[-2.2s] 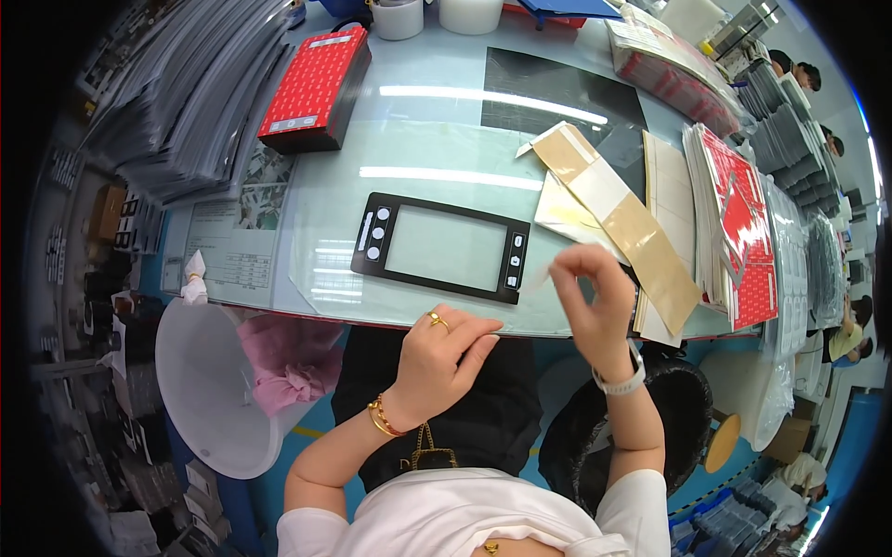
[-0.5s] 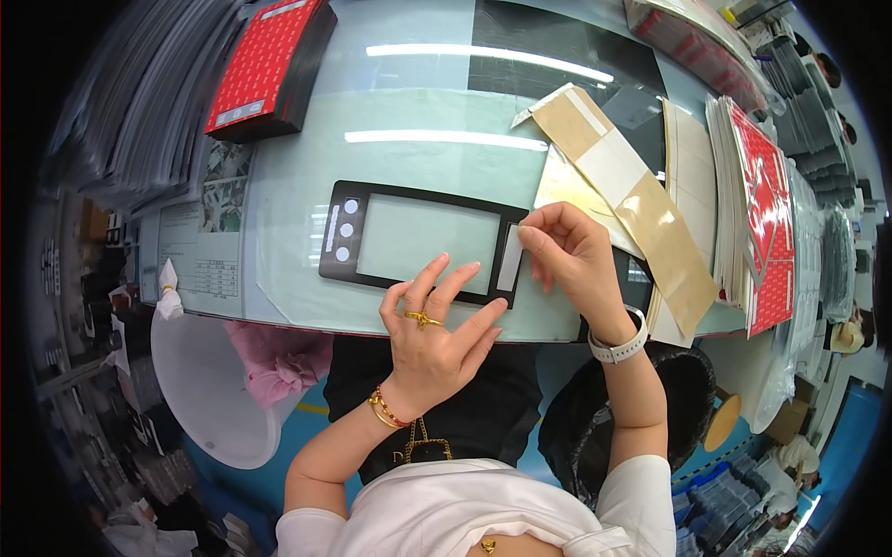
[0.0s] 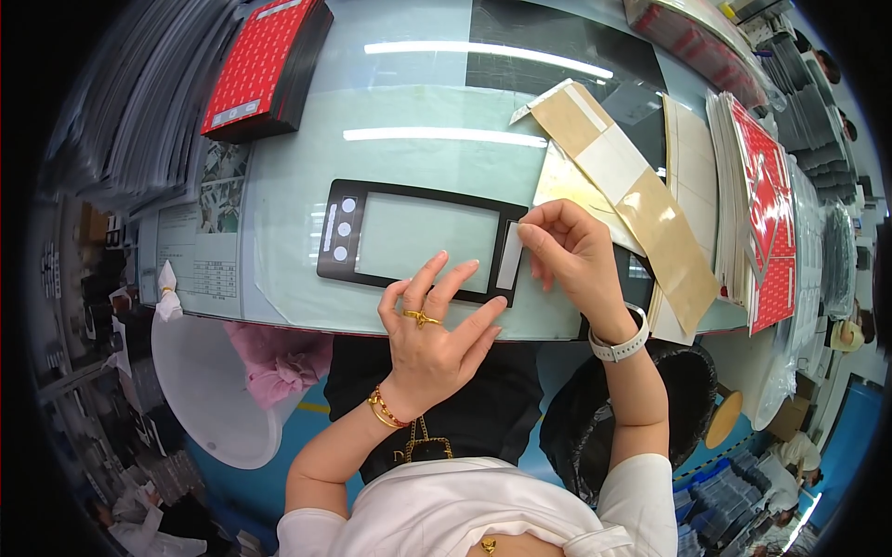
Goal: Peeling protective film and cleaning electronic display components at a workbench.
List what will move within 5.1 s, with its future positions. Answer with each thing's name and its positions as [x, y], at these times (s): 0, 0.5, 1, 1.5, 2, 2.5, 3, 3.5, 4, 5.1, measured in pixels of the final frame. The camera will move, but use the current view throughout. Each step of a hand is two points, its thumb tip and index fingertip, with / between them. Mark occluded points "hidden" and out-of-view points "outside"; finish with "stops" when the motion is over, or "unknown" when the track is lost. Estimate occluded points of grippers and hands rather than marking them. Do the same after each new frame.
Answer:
white cloth-wrapped scraper: [167, 291] [167, 291] [167, 291] [167, 291] [179, 297] [226, 323] [460, 360] [520, 314] [518, 309] [519, 264]
left hand: [487, 327]/[497, 305] [488, 325]/[499, 297] [487, 322]/[500, 297] [478, 329]/[490, 288] [208, 313]/[183, 275] [220, 327]/[215, 305] [455, 374]/[479, 359] [510, 337]/[532, 321] [507, 337]/[523, 318] [521, 298]/[529, 285]

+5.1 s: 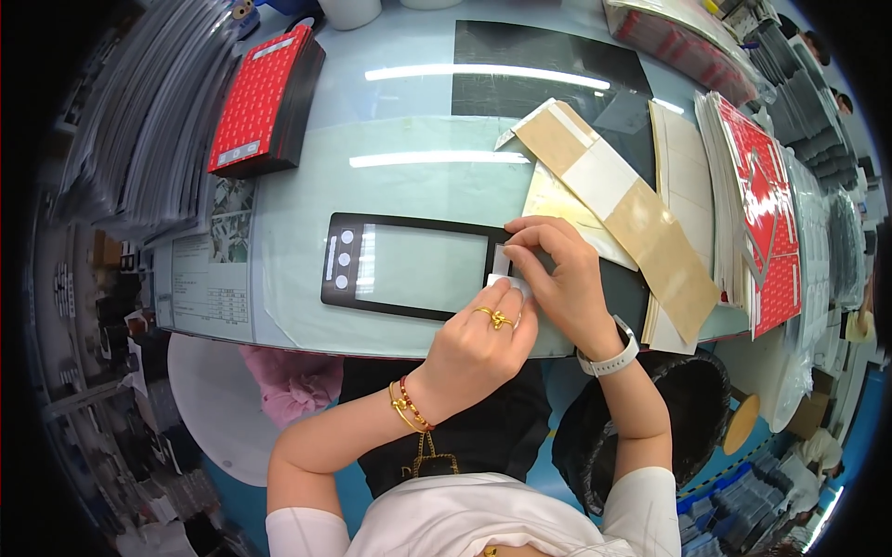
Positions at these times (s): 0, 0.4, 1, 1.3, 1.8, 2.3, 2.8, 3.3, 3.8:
white cloth-wrapped scraper: [507, 285] [510, 266] [315, 216] [251, 296] [479, 436] [539, 351] [495, 311] [491, 360] [499, 344]
left hand: [514, 318]/[521, 305] [517, 301]/[521, 289] [304, 232]/[322, 204] [254, 303]/[255, 283] [493, 412]/[497, 396] [400, 353]/[357, 247] [381, 313]/[346, 205] stops
right hand: [516, 252]/[518, 246] [527, 241]/[519, 226] [591, 210]/[580, 192] [580, 228]/[570, 211] [502, 427]/[501, 398] [542, 348]/[530, 329] [532, 308]/[510, 292] [522, 353]/[507, 338] [521, 338]/[510, 325]

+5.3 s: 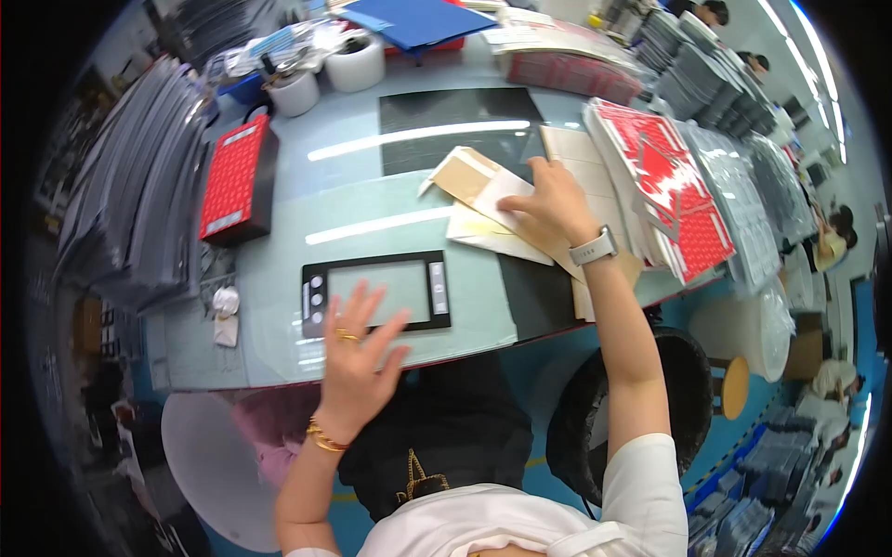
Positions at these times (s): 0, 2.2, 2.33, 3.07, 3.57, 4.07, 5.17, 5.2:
long tan backing sheet: [527, 212] [501, 394] [500, 393] [589, 288] [565, 217] stops
translucent film strip: hidden hidden [460, 364] [376, 344] [361, 365] [372, 375] [377, 381] [377, 381]
left hand: [396, 345]/[401, 313] [458, 356]/[466, 353] [445, 349]/[450, 349] [340, 339]/[348, 348] [328, 362]/[337, 367] [340, 371]/[347, 379] [344, 377]/[352, 385] [345, 377]/[353, 385]
right hand: [507, 200]/[536, 167] [489, 382]/[500, 374] [490, 384]/[485, 374] [590, 269]/[581, 261] [600, 148]/[607, 133] [505, 287]/[500, 288] [456, 361]/[455, 360] [456, 362]/[454, 360]

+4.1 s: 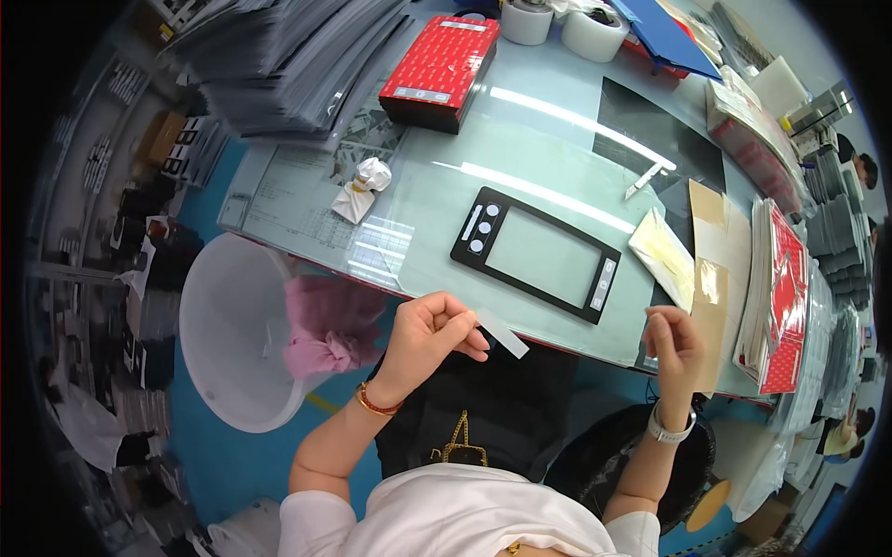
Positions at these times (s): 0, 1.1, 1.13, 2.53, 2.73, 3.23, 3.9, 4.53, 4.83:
translucent film strip: [502, 333] [500, 340] [500, 341] [519, 373] [524, 375] [532, 375] [552, 368] [637, 378] [642, 379]
left hand: [470, 313]/[471, 324] [467, 320]/[470, 331] [467, 320]/[470, 332] [493, 355]/[492, 362] [496, 348]/[495, 360] [502, 347]/[503, 360] [526, 341]/[523, 355] [624, 350]/[617, 360] [629, 354]/[623, 364]
right hand: [655, 316]/[647, 314] [576, 357]/[573, 354] [576, 357]/[572, 354] [558, 367]/[556, 362] [560, 379]/[565, 369] [555, 399]/[564, 393] [586, 390]/[578, 389] [635, 404]/[660, 407] [637, 402]/[654, 407]

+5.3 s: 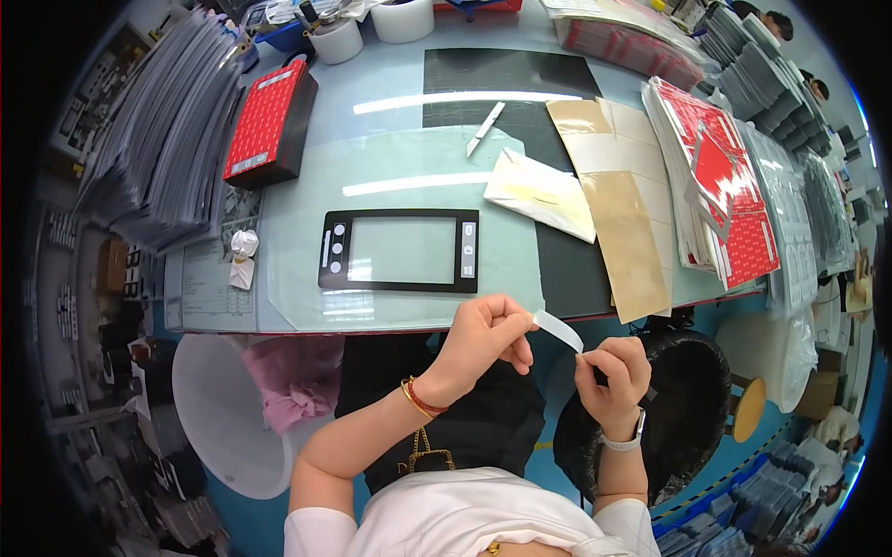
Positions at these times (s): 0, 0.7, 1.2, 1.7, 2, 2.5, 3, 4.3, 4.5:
long tan backing sheet: [610, 198] [610, 198] [610, 198] [610, 198] [608, 204] [611, 217] [582, 265] [571, 298] [567, 295]
translucent film strip: [560, 330] [627, 283] [621, 290] [618, 298] [622, 304] [626, 310] [572, 372] hidden hidden
left hand: [529, 318]/[529, 330] [550, 313]/[563, 321] [590, 324]/[614, 296] [595, 320]/[623, 293] [590, 315]/[618, 296] [603, 305]/[601, 309] [571, 217]/[581, 226] [560, 269]/[586, 287] [559, 267]/[585, 285]
right hand: [580, 354]/[589, 355] [642, 305]/[638, 311] [645, 307]/[638, 315] [639, 315]/[631, 323] [642, 320]/[630, 328] [642, 328]/[630, 339] [574, 395]/[563, 402] [621, 302]/[629, 285] [623, 299]/[628, 282]

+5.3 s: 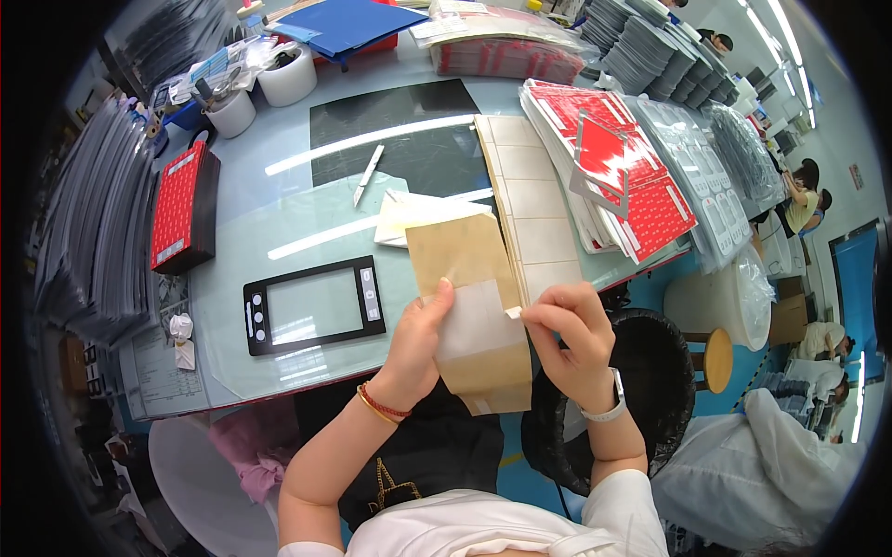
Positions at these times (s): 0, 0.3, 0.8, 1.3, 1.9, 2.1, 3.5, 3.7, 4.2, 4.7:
long tan backing sheet: [471, 313] [486, 262] [488, 196] stops
translucent film strip: hidden [520, 370] [535, 281] stops
translucent film strip: [510, 312] [581, 329] [563, 291] [361, 269] [262, 315] [266, 323] stops
left hand: [445, 278]/[477, 288] [443, 204]/[469, 205] [397, 137]/[369, 133] [236, 329]/[192, 292] [286, 376]/[253, 342] [286, 376]/[270, 359] [290, 374]/[276, 358] [291, 375]/[276, 358] [290, 374]/[276, 357] [285, 373]/[272, 351]
right hand: [530, 316]/[533, 312] [606, 336]/[616, 332] [591, 277]/[591, 270] [370, 242]/[368, 238] [265, 302]/[264, 286] [268, 311]/[266, 295] [274, 312]/[271, 296] [273, 312]/[270, 296] [274, 313]/[272, 297] [271, 304]/[269, 297]

